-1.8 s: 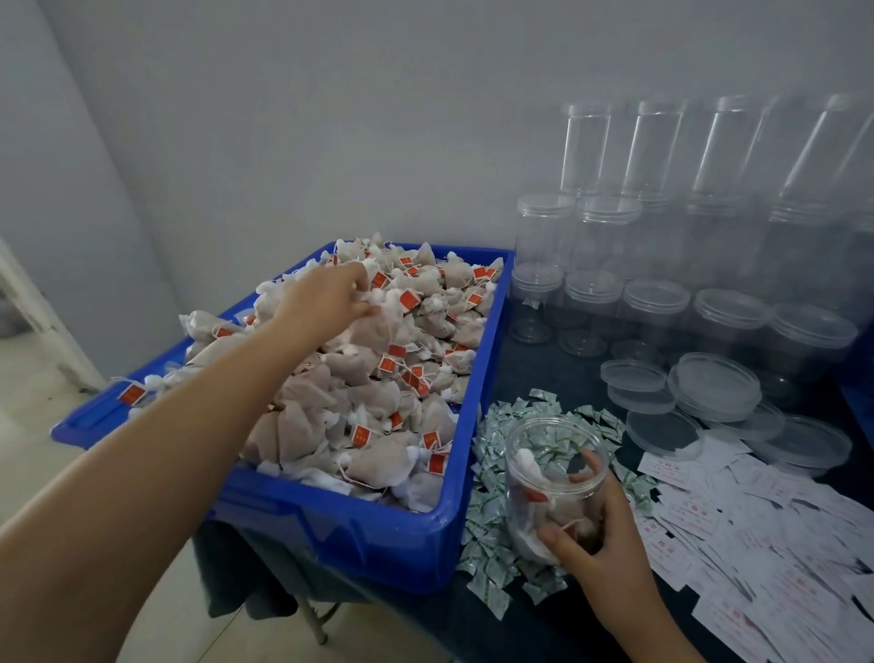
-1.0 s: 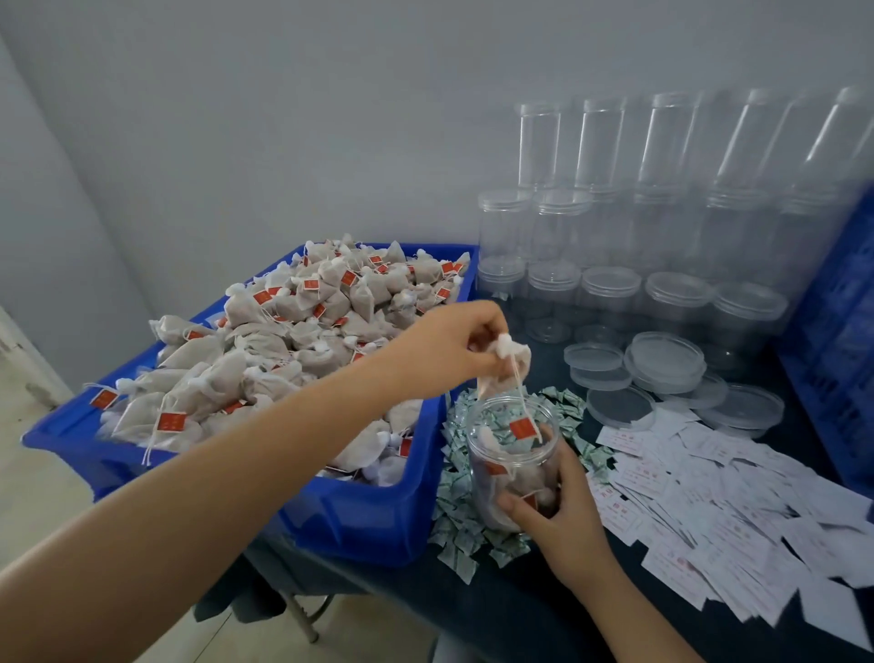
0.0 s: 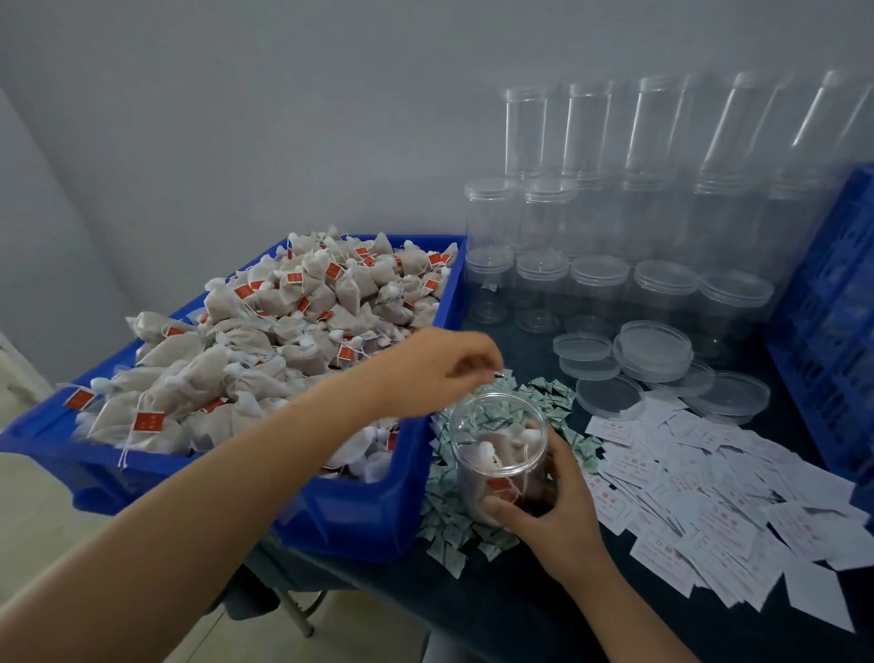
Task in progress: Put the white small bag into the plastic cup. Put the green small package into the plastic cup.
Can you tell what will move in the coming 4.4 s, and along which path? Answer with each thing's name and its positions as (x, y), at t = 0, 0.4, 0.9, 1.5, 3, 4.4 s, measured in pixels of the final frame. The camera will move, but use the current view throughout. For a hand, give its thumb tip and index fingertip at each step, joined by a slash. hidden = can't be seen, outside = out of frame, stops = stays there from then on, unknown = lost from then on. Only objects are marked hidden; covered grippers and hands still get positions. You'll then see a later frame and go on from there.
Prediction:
clear plastic cup: (500, 458) (502, 458) (502, 457) (504, 457) (543, 450) (592, 482)
white tea bag with red tag: hidden (393, 400) (395, 396) (504, 342) (571, 437) (606, 473)
left hand: (482, 369)/(495, 365) (391, 402)/(382, 394) (394, 404)/(384, 404) (497, 351)/(495, 335) (631, 437)/(543, 446) (493, 489)/(503, 478)
right hand: (480, 517)/(515, 422) (480, 513)/(518, 426) (482, 513)/(520, 425) (481, 508)/(516, 429) (518, 494)/(552, 423) (576, 539)/(607, 456)

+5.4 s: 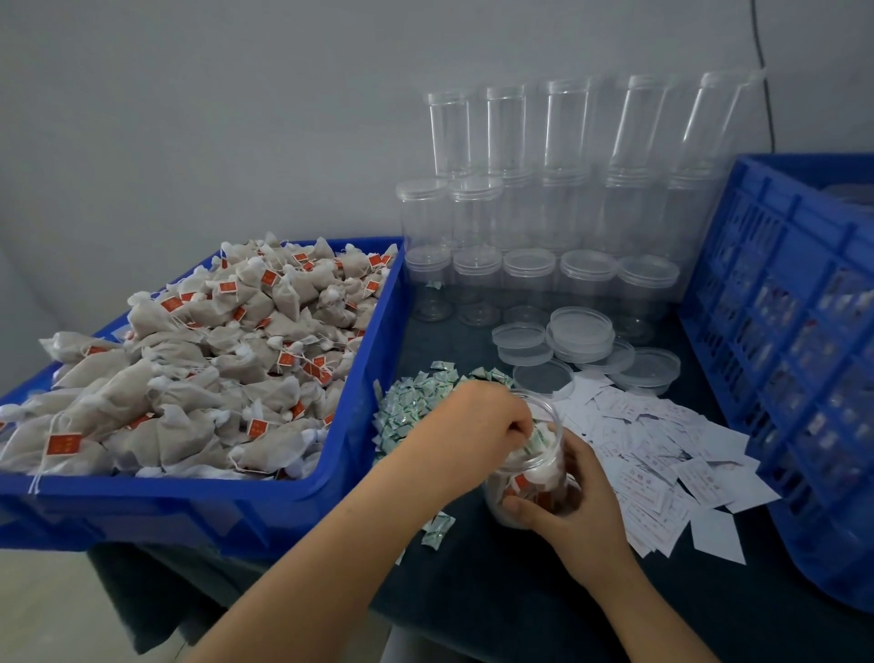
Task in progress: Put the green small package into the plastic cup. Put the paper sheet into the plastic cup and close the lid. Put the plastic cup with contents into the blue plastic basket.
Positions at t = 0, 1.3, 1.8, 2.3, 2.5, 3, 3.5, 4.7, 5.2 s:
clear plastic cup: (527, 465) (620, 479) (639, 477) (643, 475) (642, 475) (650, 485) (649, 482) (653, 408) (787, 232)
white tea bag with red tag: (544, 462) (637, 471) (658, 471) (662, 470) (661, 470) hidden hidden hidden hidden
small green packet: (534, 440) (632, 476) (654, 470) (657, 467) (657, 466) (664, 464) hidden hidden hidden
white paper slip: hidden hidden hidden (570, 459) (562, 454) (674, 422) (666, 457) (673, 393) hidden
left hand: (517, 421)/(529, 429) (581, 461)/(586, 449) (559, 450)/(568, 444) (558, 462)/(548, 453) (545, 447)/(539, 449) (609, 447)/(622, 440) (675, 452)/(600, 449) (683, 496)/(636, 366) (780, 352)/(709, 254)
right hand: (504, 514)/(536, 431) (591, 544)/(639, 457) (603, 535)/(660, 456) (607, 524)/(667, 454) (607, 524)/(666, 454) (620, 522)/(665, 457) (608, 523)/(667, 450) (626, 398)/(596, 333) unknown

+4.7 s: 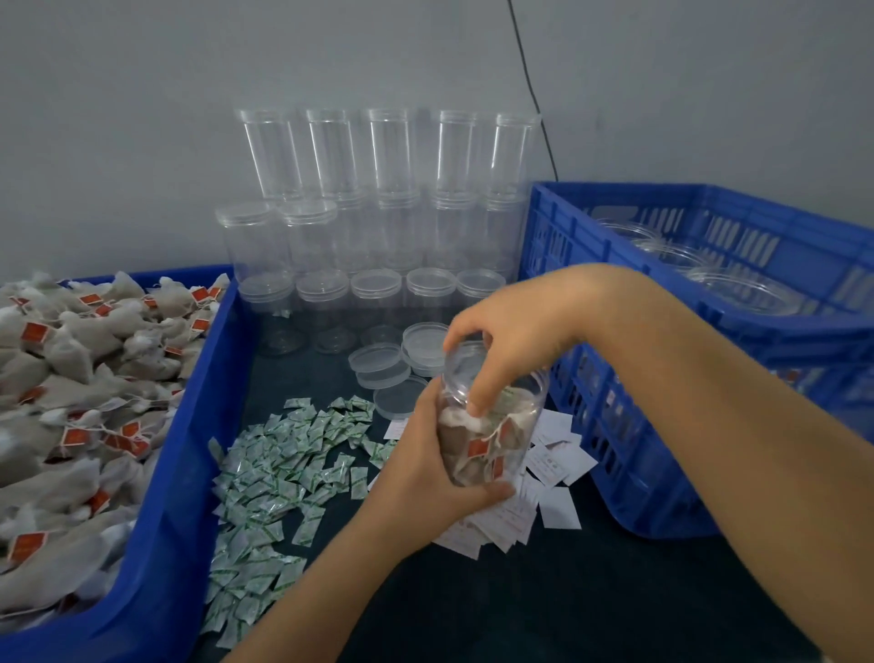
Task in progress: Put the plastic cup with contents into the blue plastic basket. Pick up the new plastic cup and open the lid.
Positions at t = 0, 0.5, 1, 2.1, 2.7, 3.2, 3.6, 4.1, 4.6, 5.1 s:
clear plastic cup: (489, 417) (568, 249) (614, 153) (597, 221) hidden hidden hidden hidden hidden hidden
clear plastic cup: (315, 247) (315, 247) (315, 247) (315, 247) (315, 247) (315, 247) (312, 239) (333, 349) (365, 389) (366, 414)
clear plastic lid: (309, 211) (309, 211) (309, 211) (309, 211) (309, 211) (309, 211) (307, 198) (372, 338) (404, 371) (407, 399)
left hand: (521, 493)/(471, 380) (573, 351)/(517, 271) (543, 312)/(516, 265) (514, 312)/(498, 272) (362, 298)/(342, 251) (308, 328)/(287, 285) (301, 314)/(275, 270) (326, 398)/(312, 304) (349, 468)/(343, 370) (374, 476)/(361, 381)

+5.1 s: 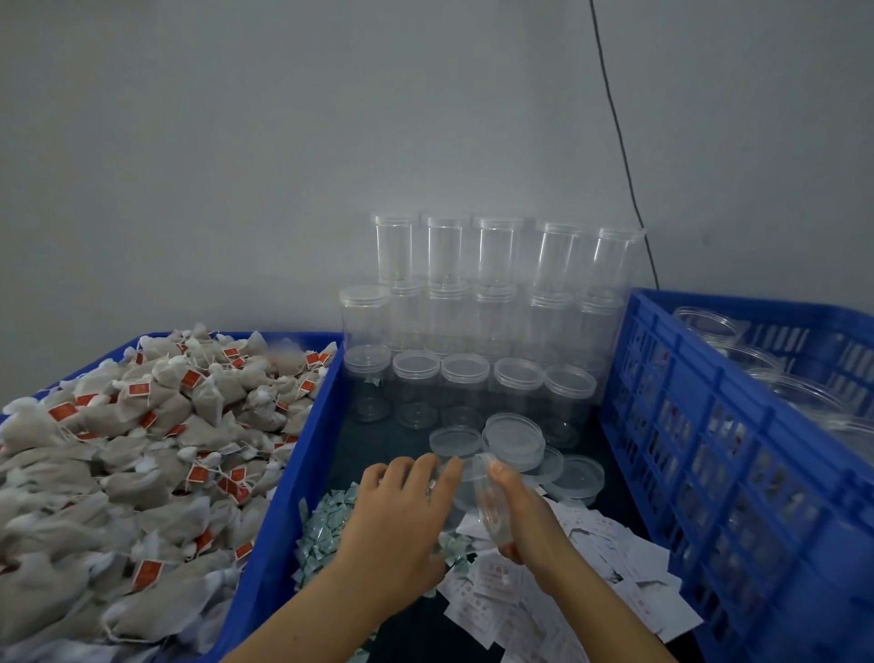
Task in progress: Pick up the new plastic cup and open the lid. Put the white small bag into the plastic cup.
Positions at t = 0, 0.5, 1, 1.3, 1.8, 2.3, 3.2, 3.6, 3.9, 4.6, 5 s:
clear plastic cup: (448, 506) (469, 545) (472, 530) (466, 524) (489, 574) (483, 525) (489, 538) (429, 474) (384, 484) (402, 476) (404, 525)
clear plastic lid: (493, 500) (510, 485) (518, 488) (509, 508) (525, 500) (523, 464) (521, 471) (493, 391) (459, 432) (447, 440) (438, 446)
left hand: (451, 579)/(449, 472) (472, 544)/(469, 489) (505, 578)/(472, 469) (474, 599)/(462, 485) (494, 600)/(479, 498) (461, 474)/(550, 542) (498, 553)/(483, 477) (437, 483)/(434, 463) (422, 502)/(368, 455) (444, 513)/(367, 454) (381, 582)/(316, 428)
right hand: (488, 457)/(462, 503) (510, 478)/(465, 462) (542, 422)/(498, 433) (495, 477)/(480, 497) (536, 513)/(477, 459) (538, 468)/(460, 436) (511, 479)/(466, 447) (478, 397)/(502, 369) (424, 429)/(461, 413) (431, 389)/(430, 393) (383, 577)/(416, 461)

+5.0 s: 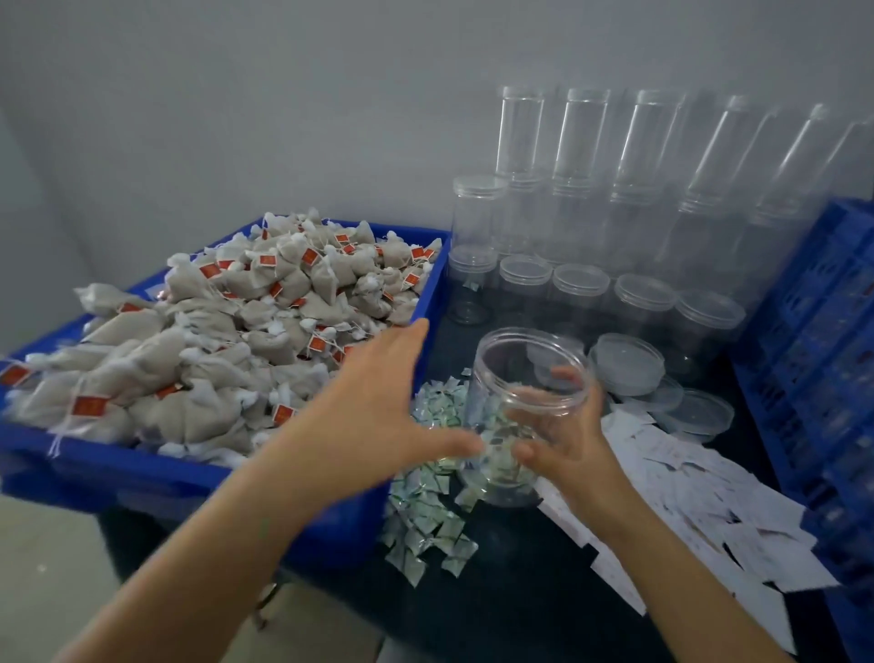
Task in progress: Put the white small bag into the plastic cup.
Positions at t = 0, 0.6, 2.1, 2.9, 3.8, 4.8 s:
clear plastic cup: (522, 417) (468, 453) (478, 462) (469, 453) stops
white tea bag with red tag: hidden (283, 338) (484, 436) (465, 480) stops
left hand: (514, 460)/(445, 305) (307, 374)/(307, 351) (488, 413)/(478, 412) (386, 341)/(384, 330) (321, 403)/(328, 397) (428, 316)/(434, 318)
right hand: (511, 457)/(541, 358) (439, 498)/(492, 414) stops

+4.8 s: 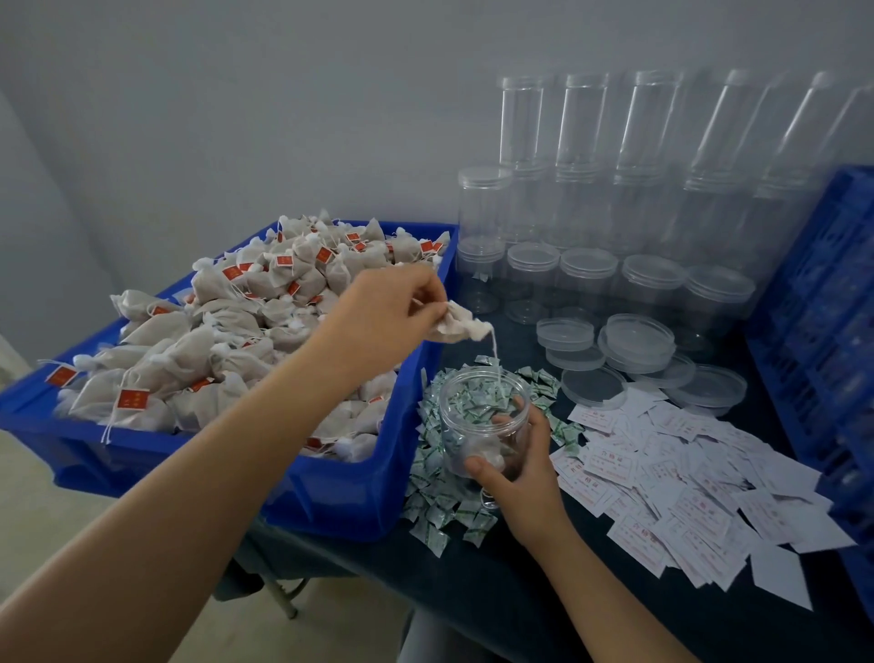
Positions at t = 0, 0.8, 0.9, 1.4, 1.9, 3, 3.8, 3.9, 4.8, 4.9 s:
white tea bag with red tag: (456, 324) (502, 434) (495, 445) (489, 447) (492, 446) (493, 448) hidden hidden hidden hidden
white tea bag with red tag: hidden hidden hidden hidden (353, 410) (422, 342) (503, 435) (494, 450) stops
left hand: (437, 300)/(443, 301) (506, 387)/(505, 393) (507, 380)/(509, 380) (381, 394)/(376, 371) (353, 424)/(350, 425) (417, 305)/(410, 317) (508, 379)/(500, 380) (511, 378)/(503, 369) (386, 364)/(384, 340) (366, 404)/(362, 379)

